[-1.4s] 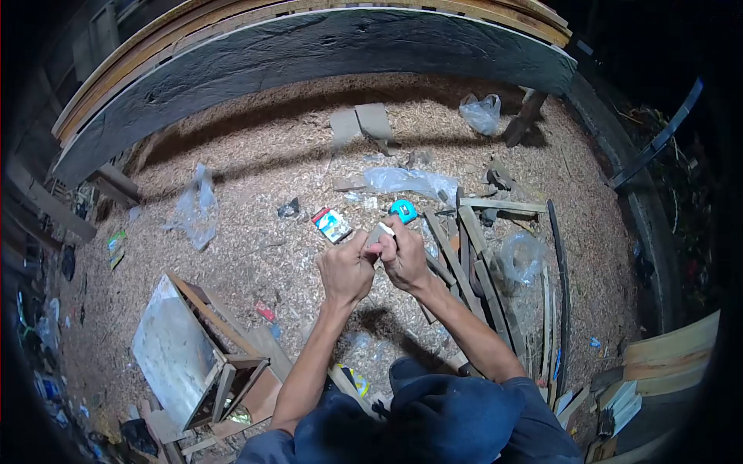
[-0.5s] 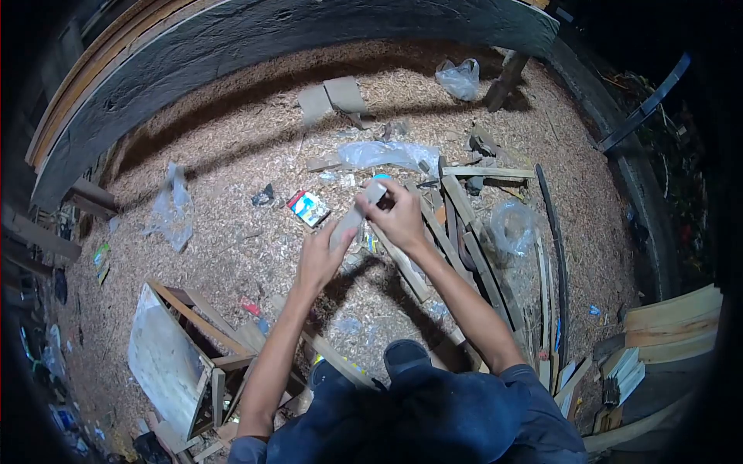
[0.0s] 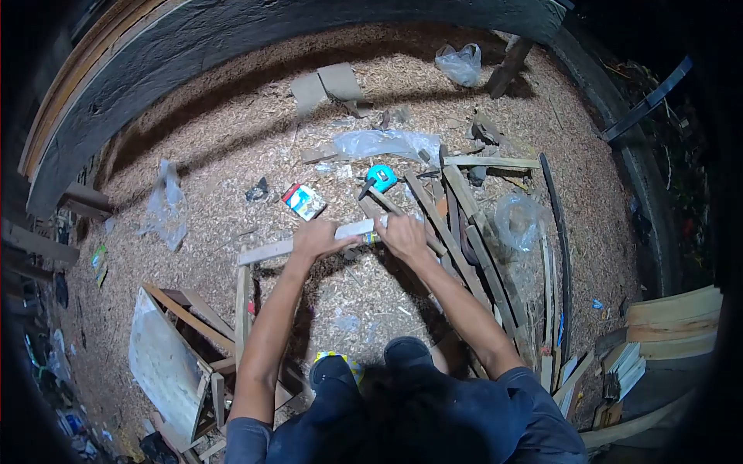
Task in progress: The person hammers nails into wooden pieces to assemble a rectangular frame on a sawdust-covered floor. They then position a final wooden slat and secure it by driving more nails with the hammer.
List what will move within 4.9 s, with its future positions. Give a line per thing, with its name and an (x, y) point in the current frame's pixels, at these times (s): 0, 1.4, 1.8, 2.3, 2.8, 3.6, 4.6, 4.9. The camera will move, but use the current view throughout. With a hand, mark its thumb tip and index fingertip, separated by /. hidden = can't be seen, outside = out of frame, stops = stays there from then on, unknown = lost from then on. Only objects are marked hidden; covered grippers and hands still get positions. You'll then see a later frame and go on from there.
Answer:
wooden-handled hammer: (398, 213) (385, 233) (386, 235) (383, 234) (375, 239) (384, 232) (370, 251) (379, 242)
left hand: (362, 244)/(332, 239) (335, 237)/(326, 224) (336, 244)/(330, 231) (328, 223)/(321, 215) (321, 214)/(314, 215) (324, 218)/(317, 214) stops
right hand: (374, 217)/(393, 226) (390, 254)/(392, 249) (391, 253)/(395, 246) (391, 253)/(396, 243) (386, 258)/(389, 245) (391, 250)/(395, 241) (382, 266)/(389, 264) (382, 258)/(390, 256)

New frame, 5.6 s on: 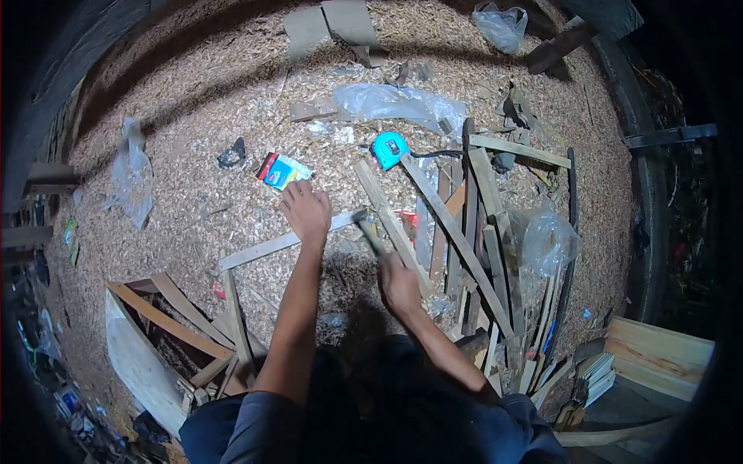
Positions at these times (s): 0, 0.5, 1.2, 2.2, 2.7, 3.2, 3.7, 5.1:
wooden-handled hammer: (374, 241) (387, 230) (400, 239) (370, 247) (403, 234) (398, 242) (379, 238) (411, 259)

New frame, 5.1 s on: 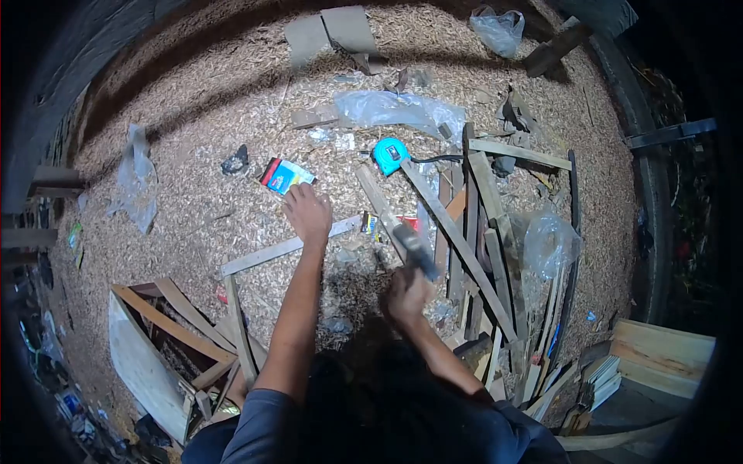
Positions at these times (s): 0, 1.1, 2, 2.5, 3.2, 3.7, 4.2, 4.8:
L-shaped wooden frame: (290, 245) (290, 245) (290, 245) (290, 245) (290, 245) (291, 245) (280, 243) (380, 295)
wooden-handled hammer: (411, 262) (405, 256) (369, 252) (367, 247) (370, 252) (410, 243) (393, 269) (462, 201)
left hand: (320, 196)/(307, 191) (320, 197)/(307, 192) (321, 200)/(308, 194) (319, 193)/(307, 188) (321, 196)/(308, 191) (347, 240)/(341, 224) (334, 211)/(325, 195) (368, 214)/(404, 214)
right hand: (395, 269)/(400, 265) (395, 267)/(400, 265) (378, 270)/(386, 267) (376, 267)/(385, 267) (384, 272)/(390, 270) (405, 267)/(410, 268) (396, 289)/(400, 288) (425, 230)/(427, 200)

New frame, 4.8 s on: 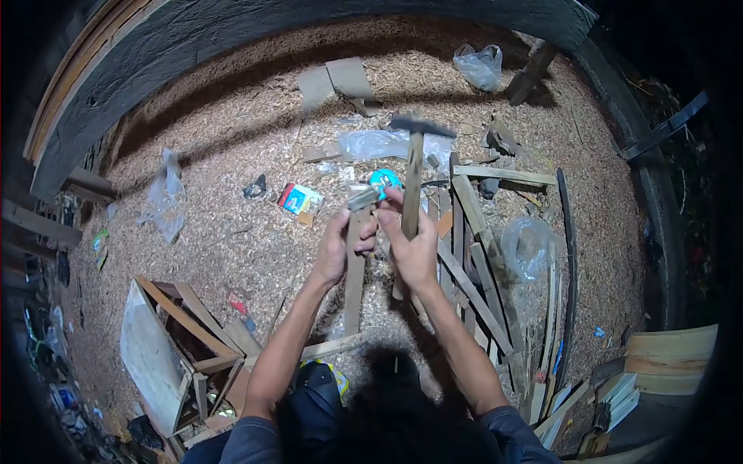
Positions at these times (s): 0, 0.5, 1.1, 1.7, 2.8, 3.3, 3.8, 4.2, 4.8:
L-shaped wooden frame: (355, 273) (348, 278) (358, 282) (356, 286) (354, 243) (326, 233) (330, 237) (323, 229) (305, 227)
wooden-handled hammer: (413, 191) (392, 221) (389, 213) (387, 214) (453, 205) (422, 209) (425, 215) (423, 226) (403, 247)
left hand: (343, 205)/(374, 209) (326, 208)/(354, 223) (352, 223)/(384, 228) (352, 225)/(378, 225) (305, 269)/(290, 261) (255, 247)/(265, 252) (252, 237)/(269, 252) (247, 246)/(262, 266) (242, 260)/(259, 277)
right hand: (382, 212)/(389, 195) (368, 244)/(372, 240) (374, 233)/(378, 230) (378, 233)/(384, 226) (429, 220)/(431, 221) (407, 217)/(411, 221) (410, 222)/(411, 225) (413, 229)/(417, 232) (395, 271)/(404, 259)

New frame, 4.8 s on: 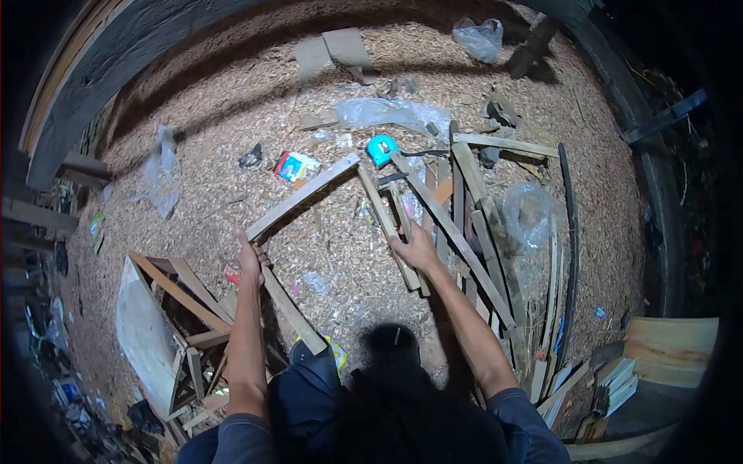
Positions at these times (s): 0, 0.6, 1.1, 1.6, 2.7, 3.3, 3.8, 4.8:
wooden-handled hammer: (402, 212) (391, 212) (387, 219) (384, 220) (390, 221) (386, 221) (387, 223) (394, 223)
left hand: (237, 229)/(254, 247) (264, 233)/(254, 227) (258, 234)/(247, 229) (259, 231)/(246, 226) (326, 196)/(324, 176) (326, 193)/(325, 174) (329, 191)/(324, 177) (330, 172)/(329, 184)
right hand: (394, 237)/(403, 225) (391, 241)/(408, 222) (392, 245)/(404, 233) (392, 245)/(403, 238) (395, 245)/(405, 237) (394, 245)/(404, 238) (394, 247)/(404, 237) (394, 247)/(406, 243)

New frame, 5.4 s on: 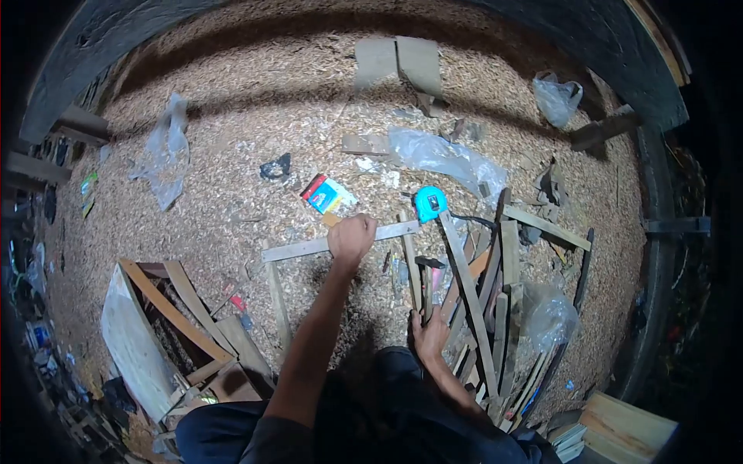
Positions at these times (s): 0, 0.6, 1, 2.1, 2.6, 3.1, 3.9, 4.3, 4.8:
wooden-handled hammer: (428, 292) (426, 291) (455, 285) (405, 370) (409, 381) (396, 379) stops
long wooden slat: (471, 299) (471, 299) (471, 299) (468, 295) (463, 273) (426, 281) (364, 358) (367, 358) (356, 345)
small clear plastic bag: (441, 278) (441, 278) (441, 278) (441, 278) (441, 278) (441, 278) (423, 297) (422, 295) (454, 313)
left hand: (370, 219)/(363, 226) (370, 213)/(359, 221) (361, 183)/(350, 181) (361, 363)/(354, 361) (370, 384)/(364, 377) (293, 353)/(277, 332) (290, 381)/(290, 377) (297, 380)/(299, 378) (297, 376)/(300, 373)
right hand: (416, 311)/(428, 312) (416, 311)/(429, 312) (448, 300)/(456, 289) (443, 333)/(451, 330) (440, 318)/(460, 307) (423, 372)/(431, 360) (435, 317)/(449, 303) (436, 312)/(449, 300) (421, 360)/(423, 346)

